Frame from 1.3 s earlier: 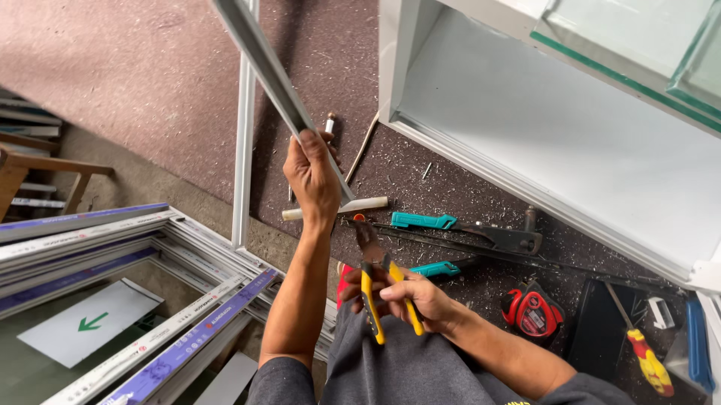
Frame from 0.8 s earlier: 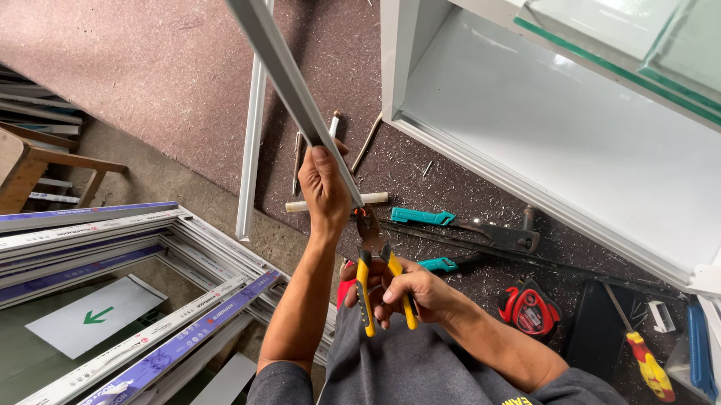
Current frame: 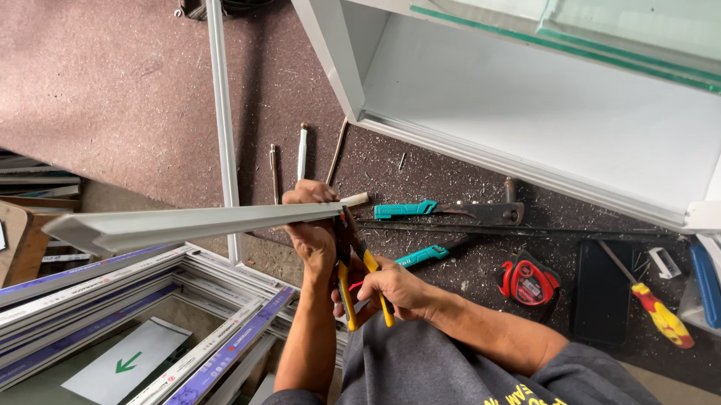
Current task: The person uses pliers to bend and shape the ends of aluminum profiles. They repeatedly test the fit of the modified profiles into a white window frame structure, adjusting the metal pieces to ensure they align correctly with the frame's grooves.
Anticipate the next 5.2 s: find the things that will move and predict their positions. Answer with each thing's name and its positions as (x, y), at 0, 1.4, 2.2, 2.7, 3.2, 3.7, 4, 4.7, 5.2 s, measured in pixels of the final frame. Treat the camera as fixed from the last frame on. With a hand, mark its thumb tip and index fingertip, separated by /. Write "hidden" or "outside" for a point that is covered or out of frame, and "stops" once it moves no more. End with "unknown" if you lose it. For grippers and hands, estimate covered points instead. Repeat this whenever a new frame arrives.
yellow-handled pliers: (356, 256) (346, 267) (354, 278) (368, 284) (369, 289) (373, 269) (372, 263) (359, 264) (373, 280)
short white aluminum profile: (220, 220) (180, 267) (176, 244) (186, 193) (222, 124) (241, 125) (251, 122) (291, 109) (302, 135)
left hand: (286, 228)/(315, 207) (272, 253)/(292, 222) (260, 238)/(295, 228) (278, 241)/(319, 227) (251, 167)/(282, 159) (249, 157)/(287, 149) (270, 160)/(294, 148) (314, 203)/(335, 186) (340, 213)/(347, 203)
right hand: (366, 292)/(342, 273) (344, 280)/(338, 289) (351, 300)/(339, 297) (387, 320)/(353, 306) (375, 310)/(348, 299) (394, 304)/(347, 285) (396, 298)/(349, 280) (384, 297)/(334, 283) (386, 306)/(348, 293)

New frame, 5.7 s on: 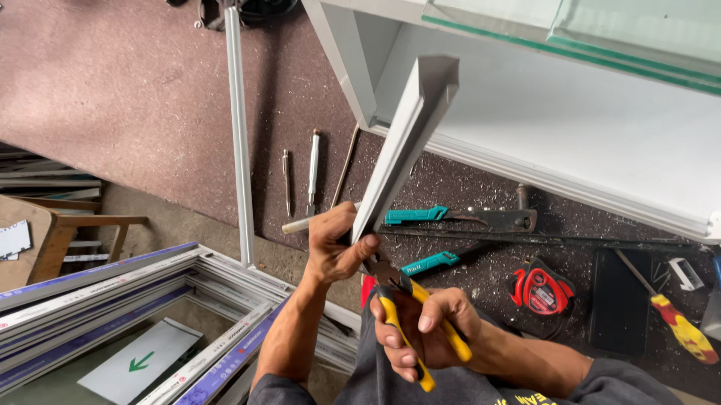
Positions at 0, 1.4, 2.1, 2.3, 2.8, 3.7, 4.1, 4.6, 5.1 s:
yellow-handled pliers: (399, 295) (399, 196) (406, 211) (405, 210) (403, 213) (411, 219) (421, 216) (417, 225) (406, 233)
short white aluminum profile: (400, 152) (314, 214) (339, 224) (345, 232) (340, 224) (370, 239) (389, 235) (361, 258) (346, 263)
left hand: (380, 243)/(370, 233) (304, 227)/(307, 194) (348, 230)/(352, 210) (357, 232)/(364, 212) (361, 254)/(365, 228) (376, 244)/(383, 228) (387, 250)/(385, 221) (376, 258)/(372, 233) (365, 257)/(364, 237)
right hand: (431, 324)/(380, 315) (399, 221)/(394, 198) (432, 215)/(430, 214) (422, 214)/(423, 210) (420, 209)/(417, 194) (437, 199)/(416, 187) (435, 189)/(435, 183) (429, 198)/(425, 192) (414, 211)/(412, 200)

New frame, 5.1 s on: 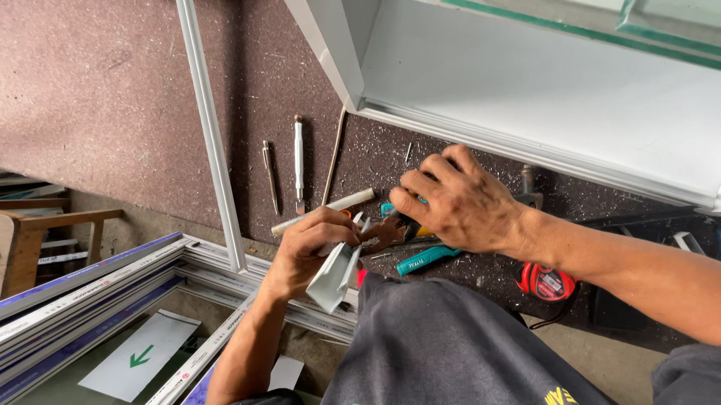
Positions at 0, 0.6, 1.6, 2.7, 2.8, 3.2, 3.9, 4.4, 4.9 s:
yellow-handled pliers: (400, 231) (394, 231) (396, 213) (399, 219) (405, 223) (401, 228) (400, 229) (386, 228) (426, 216)
short white aluminum profile: (338, 270) (324, 281) (315, 265) (356, 276) (372, 279) (364, 284) (362, 283) (315, 288) (306, 294)
left hand: (358, 259)/(355, 240) (350, 277)/(351, 254) (340, 259)/(341, 244) (357, 254)/(364, 239) (365, 258)/(369, 241) (363, 253)/(371, 241) (361, 253)/(371, 242) (332, 272)/(330, 241) (316, 253)/(337, 240)
right hand: (407, 205)/(404, 192) (420, 219)/(391, 185) (410, 216)/(425, 212) (403, 206)/(398, 193) (414, 196)/(401, 186) (412, 196)/(415, 190) (417, 197)/(408, 194) (408, 207)/(396, 223) (433, 222)/(436, 223)

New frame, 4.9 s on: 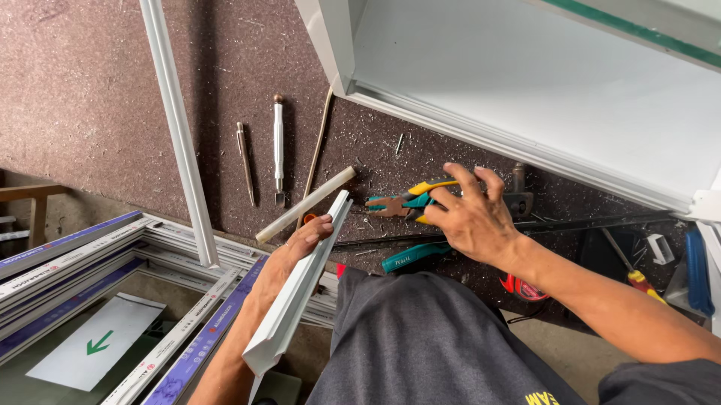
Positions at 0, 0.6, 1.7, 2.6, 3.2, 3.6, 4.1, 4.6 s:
yellow-handled pliers: (415, 204) (411, 194) hidden (440, 159) stops
short white aluminum profile: (296, 287) (303, 271) outside (704, 145) (576, 165) (334, 176) (221, 103) (232, 103)
long white aluminum profile: (518, 146) (518, 146) (518, 146) (518, 146) (518, 146) (518, 146) (518, 146) (581, 141)
left hand: (307, 244)/(328, 229) (320, 238)/(326, 222) (554, 139)/(560, 83) (567, 99)/(581, 84) (496, 174)/(500, 125) (275, 163)/(284, 152) (219, 139)/(198, 131) (383, 139)/(400, 117)
right hand: (430, 214)/(432, 215) (432, 206)/(435, 210) outside outside (664, 180)/(680, 185) (375, 227)/(372, 195) (238, 187)/(236, 164) (497, 167)/(508, 153)

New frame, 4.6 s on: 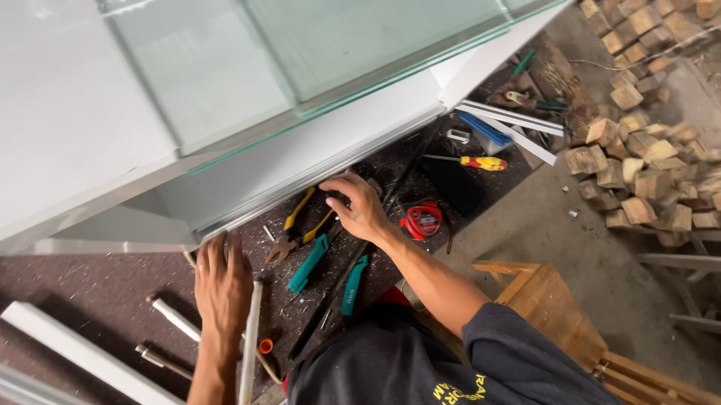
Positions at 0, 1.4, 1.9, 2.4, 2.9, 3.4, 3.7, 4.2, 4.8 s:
yellow-handled pliers: (295, 231) (295, 231) (295, 231) (299, 210) (304, 205) (337, 383) outside outside outside
long white aluminum profile: (321, 174) (245, 303) outside outside hidden hidden outside outside outside
left hand: (239, 258)/(233, 234) outside/(105, 401) unknown
right hand: (328, 200)/(323, 186) (257, 290)/(232, 276) (261, 343)/(251, 330) (309, 225)/(309, 212) (306, 227)/(307, 214) outside outside outside outside

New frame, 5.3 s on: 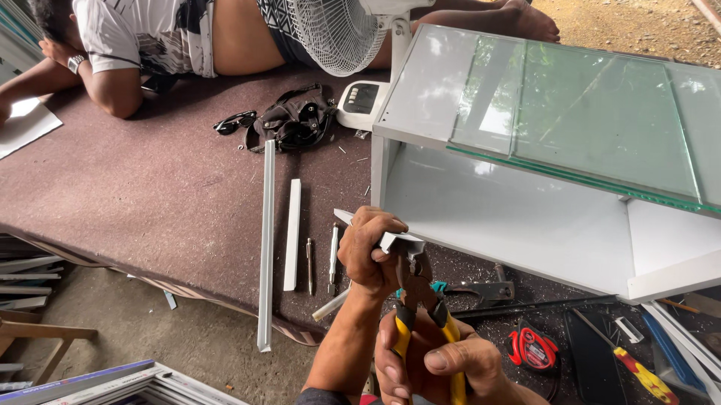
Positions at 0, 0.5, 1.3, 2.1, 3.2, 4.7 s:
yellow-handled pliers: (420, 309) (411, 286) (388, 295) (368, 264) (392, 249) (382, 232)
long white aluminum profile: (400, 244) (404, 217) (377, 196) (355, 200) (356, 201) (358, 172)
left hand: (384, 250)/(395, 222) (391, 225)/(399, 199) (369, 210)/(371, 190) (366, 210)/(355, 187) (375, 202)/(367, 185) (366, 169)/(363, 165)
right hand: (438, 359)/(385, 336) (434, 335)/(357, 300) (404, 346)/(347, 311) (371, 290)/(336, 279) (406, 288)/(361, 282) (389, 273)/(350, 262)

